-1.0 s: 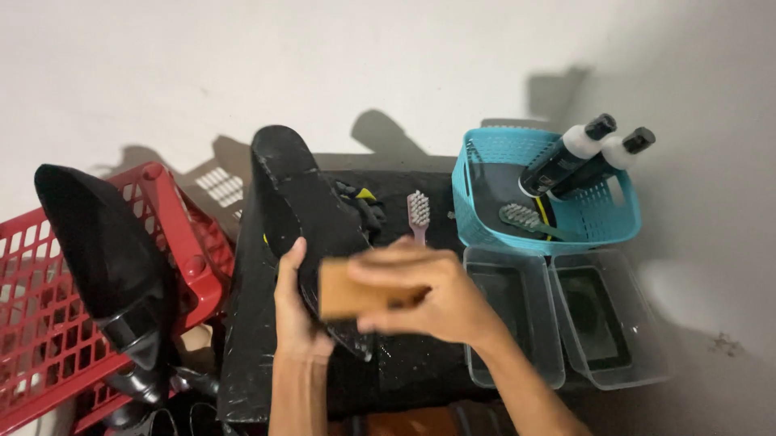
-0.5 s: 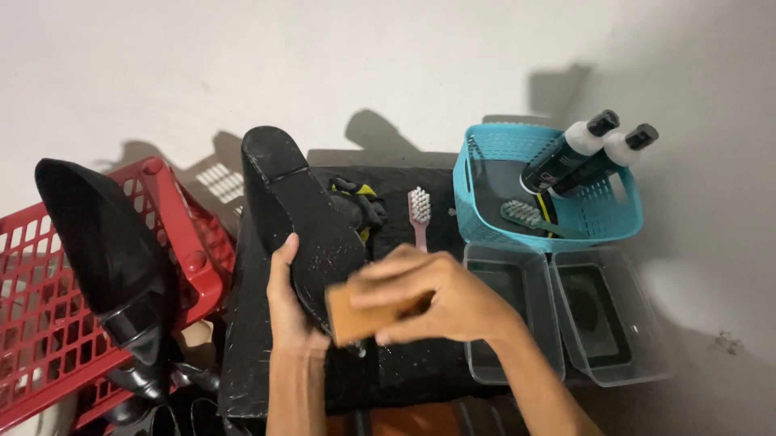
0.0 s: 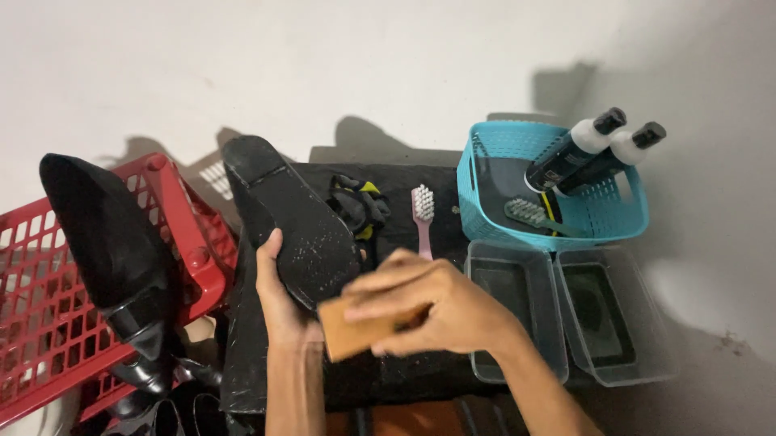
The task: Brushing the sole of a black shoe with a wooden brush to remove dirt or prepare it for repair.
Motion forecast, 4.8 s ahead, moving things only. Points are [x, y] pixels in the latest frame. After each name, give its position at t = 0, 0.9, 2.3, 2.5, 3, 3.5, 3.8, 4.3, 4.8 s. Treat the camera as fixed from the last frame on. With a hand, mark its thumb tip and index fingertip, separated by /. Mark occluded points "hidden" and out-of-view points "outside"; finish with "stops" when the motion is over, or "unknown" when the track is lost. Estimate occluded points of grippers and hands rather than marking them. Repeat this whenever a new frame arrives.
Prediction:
black pointed shoe: [293, 230] [301, 223] [349, 269] [342, 262] [345, 272] [345, 273] [345, 275] [350, 281] [362, 281]
wooden brush: [370, 321] [371, 303] [396, 241] [389, 246] [396, 222] [380, 254] [375, 247] [375, 249] [393, 231]
left hand: [280, 233]/[315, 221] [298, 236]/[319, 239] [363, 296]/[346, 267] [354, 289]/[344, 274] [336, 295]/[326, 271] [344, 297]/[334, 268] [348, 299]/[335, 280] [350, 309]/[336, 297] [361, 312]/[348, 300]
right hand: [379, 350]/[351, 310] [372, 337]/[353, 296] [384, 266]/[386, 211] [387, 274]/[378, 217] [386, 245]/[389, 203] [387, 276]/[379, 239] [377, 271]/[373, 230] [374, 276]/[373, 230] [384, 256]/[395, 217]

